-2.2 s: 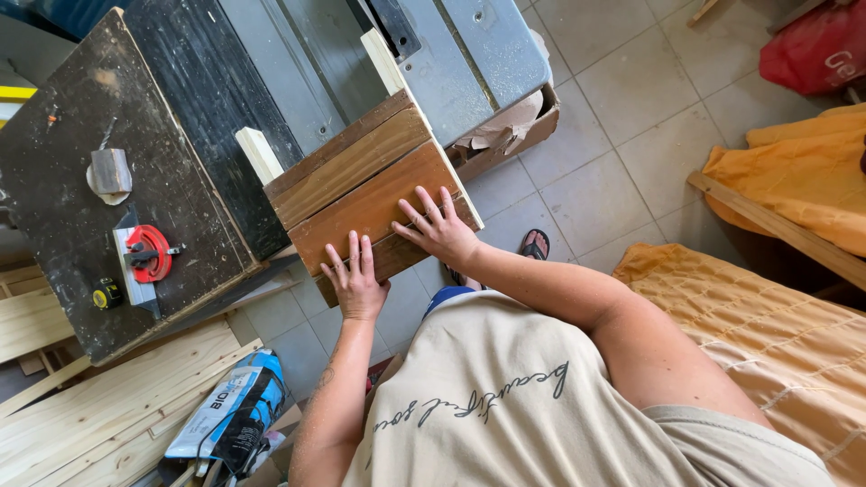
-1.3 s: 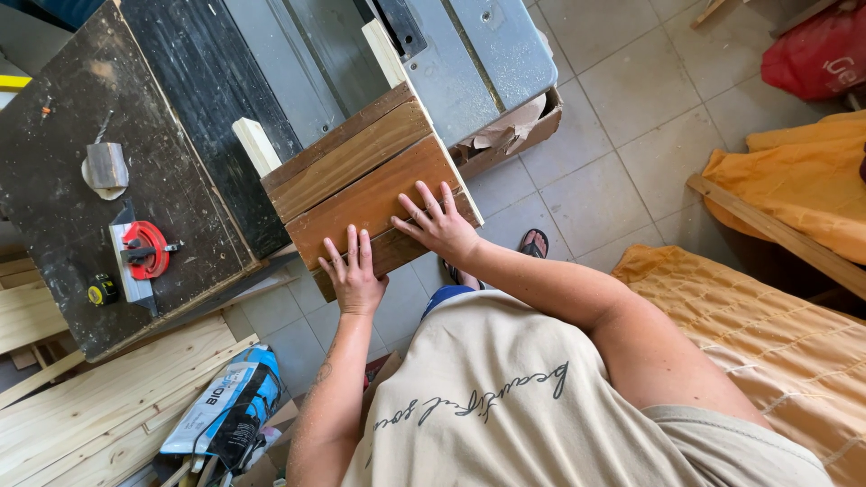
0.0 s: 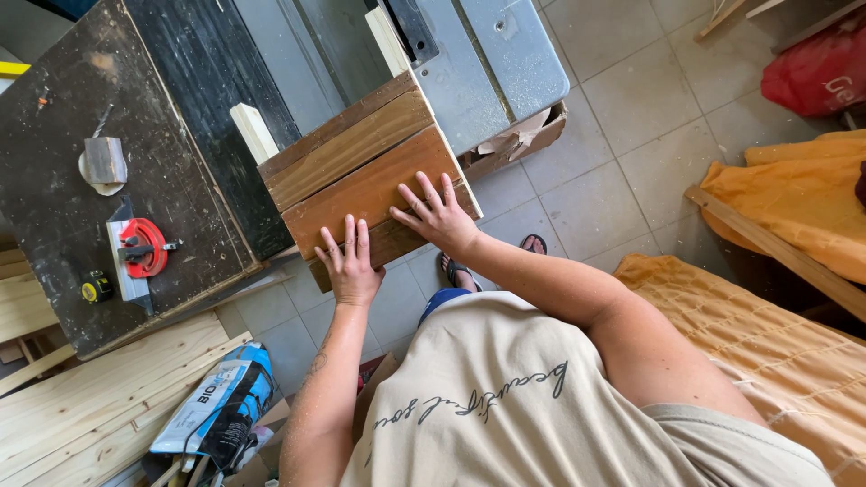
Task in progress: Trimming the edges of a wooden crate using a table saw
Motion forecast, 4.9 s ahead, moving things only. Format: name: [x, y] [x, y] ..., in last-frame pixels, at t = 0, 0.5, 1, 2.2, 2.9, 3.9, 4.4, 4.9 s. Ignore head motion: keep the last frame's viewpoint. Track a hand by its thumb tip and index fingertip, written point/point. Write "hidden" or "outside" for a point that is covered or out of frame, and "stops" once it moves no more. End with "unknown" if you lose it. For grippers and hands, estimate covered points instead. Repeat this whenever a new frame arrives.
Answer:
wooden slatted crate: [365, 176] [363, 169] [360, 161] [352, 143] [350, 133] [347, 121] stops
left hand: [370, 266]/[363, 218] [368, 262]/[361, 213] [366, 254]/[358, 206] [358, 238]/[350, 188] [355, 230]/[347, 179] [350, 221]/[342, 167] [348, 216]/[340, 163] [348, 223]/[338, 173]
right hand: [417, 215]/[388, 208] [415, 209]/[386, 203] [413, 202]/[383, 195] [413, 186]/[375, 177] [410, 179]/[372, 167] [400, 166]/[366, 154] [398, 161]/[363, 149] [396, 177]/[364, 160]

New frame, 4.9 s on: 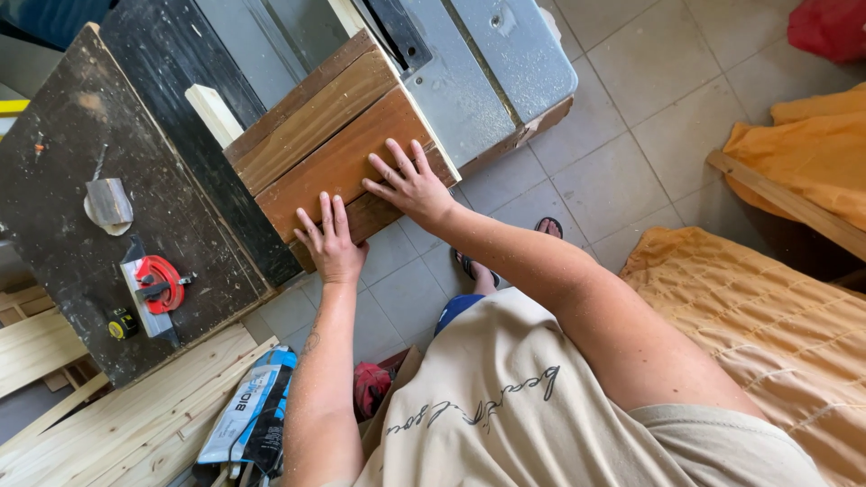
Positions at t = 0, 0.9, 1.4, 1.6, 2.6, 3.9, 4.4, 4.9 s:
wooden slatted crate: [338, 143] [339, 221] [348, 222] [347, 227] [366, 226] [379, 215] stops
left hand: [354, 244]/[337, 197] [360, 301]/[342, 268] [356, 315]/[332, 281] [358, 311]/[334, 281] [361, 317]/[344, 285] [376, 314]/[358, 278] stops
right hand: [397, 193]/[361, 182] [415, 246]/[441, 202] [432, 240]/[451, 207] [435, 280]/[389, 247] [414, 269]/[390, 259] [431, 253]/[405, 246] [433, 250]/[406, 243] [431, 246]/[404, 239]

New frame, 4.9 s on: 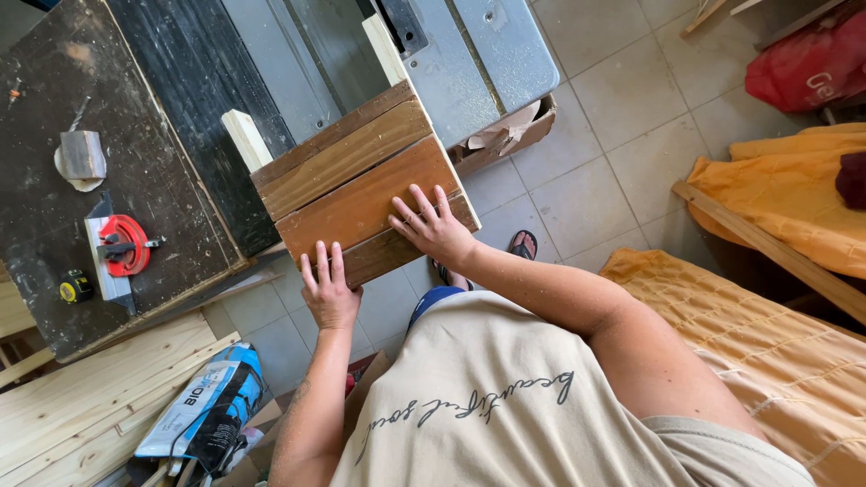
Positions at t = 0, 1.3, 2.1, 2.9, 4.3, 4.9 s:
wooden slatted crate: [363, 184] [355, 171] [350, 161] [344, 149] [342, 127] [344, 123]
left hand: [350, 288]/[336, 243] [344, 276]/[330, 231] [340, 269]/[326, 221] [335, 259]/[322, 211] [329, 244]/[311, 190] [325, 238]/[307, 186]
right hand: [412, 224]/[386, 213] [407, 212]/[381, 202] [403, 202]/[377, 192] [400, 190]/[372, 180] [390, 175]/[361, 160] [377, 168]/[357, 156]

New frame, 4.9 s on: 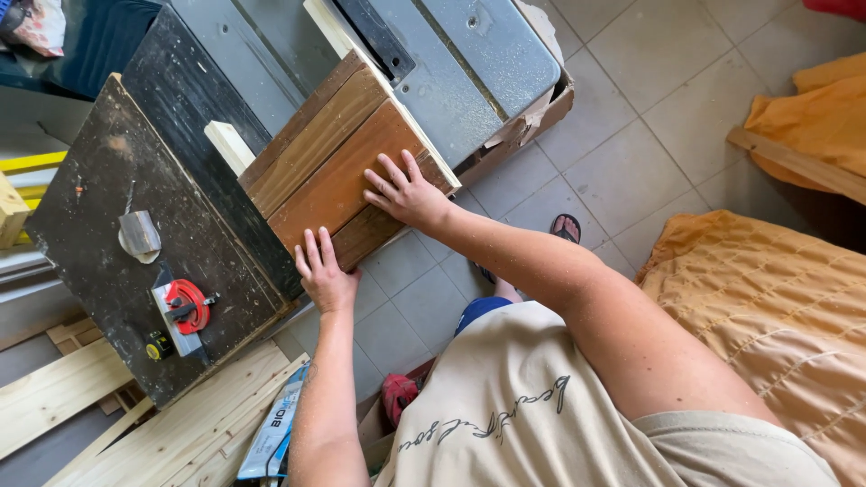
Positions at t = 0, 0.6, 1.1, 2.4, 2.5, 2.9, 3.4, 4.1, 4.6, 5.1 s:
wooden slatted crate: [344, 160] [342, 154] [338, 148] [339, 212] [338, 210] [343, 215] [339, 224] [432, 223] [517, 176] [541, 135]
left hand: [350, 271]/[322, 227] [348, 268]/[319, 221] [345, 263]/[315, 216] [345, 314]/[320, 280] [344, 313]/[320, 279] [343, 317]/[318, 281] [357, 321]/[295, 299] [431, 330]/[382, 304] [500, 284]/[483, 259] [522, 235]/[520, 215]
right hand: [383, 197]/[362, 190] [380, 191]/[358, 183] [382, 185]/[355, 177] [396, 270]/[386, 243] [419, 241]/[421, 216] [430, 217]/[429, 227] [423, 234]/[439, 230] [543, 210]/[554, 217] [659, 137]/[681, 147] [653, 107]/[701, 56]

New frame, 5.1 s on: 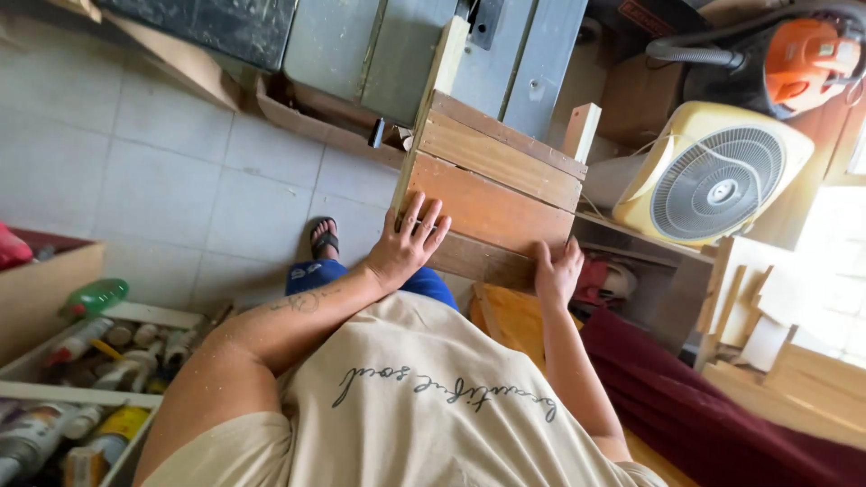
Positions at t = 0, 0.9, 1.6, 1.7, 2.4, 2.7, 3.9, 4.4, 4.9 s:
wooden slatted crate: [492, 189] [522, 183] [522, 173] [517, 173] [517, 176] [517, 169] [519, 161] [520, 157] [519, 153]
left hand: [428, 232]/[451, 220] [474, 230]/[488, 214] [475, 220]/[487, 202] [472, 218]/[484, 201] [478, 224]/[490, 209] [482, 220]/[493, 204] [480, 215]/[492, 196] [481, 208]/[494, 189] [481, 200]/[494, 185]
right hand: [538, 240]/[566, 240] [586, 173]/[591, 184] [588, 161]/[591, 176] [587, 164]/[588, 178] [592, 170]/[595, 182] [591, 164]/[593, 177] [595, 151]/[596, 165] stops

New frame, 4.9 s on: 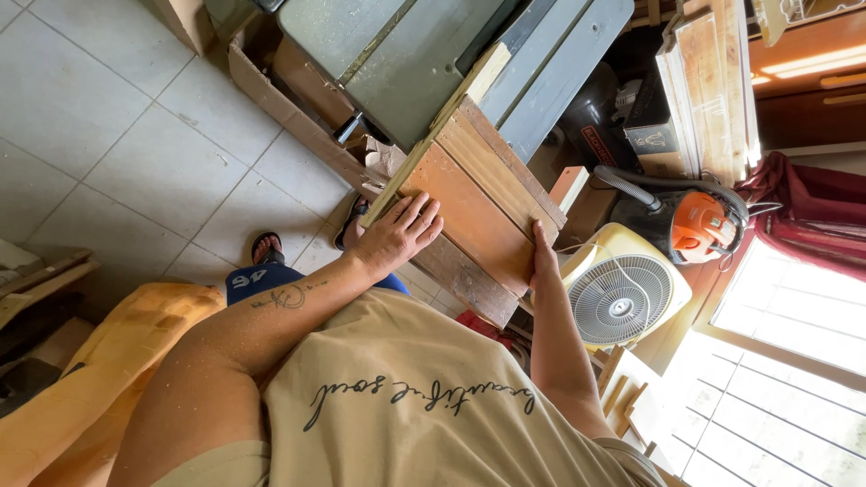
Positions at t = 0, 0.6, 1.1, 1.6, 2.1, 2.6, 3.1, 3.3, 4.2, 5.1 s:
wooden slatted crate: [471, 202] [470, 196] [473, 193] [474, 191] [476, 241] [450, 268] [454, 248] [504, 381] [317, 69] [306, 56]
left hand: [422, 230]/[440, 218] [420, 221]/[439, 211] [422, 217]/[444, 207] [425, 220]/[444, 208] [435, 271]/[450, 262] [393, 299]/[348, 214] [393, 434]/[340, 308] outside/[400, 469] [250, 141]/[278, 132] [165, 125]/[231, 98]
right hand: [535, 221]/[531, 239] [536, 218]/[530, 233] [540, 216]/[534, 231] [541, 216]/[536, 231] [542, 264]/[525, 276] [521, 316]/[506, 313] [508, 302]/[474, 280] [424, 293]/[403, 256] [363, 192]/[352, 183] [252, 206]/[313, 158]

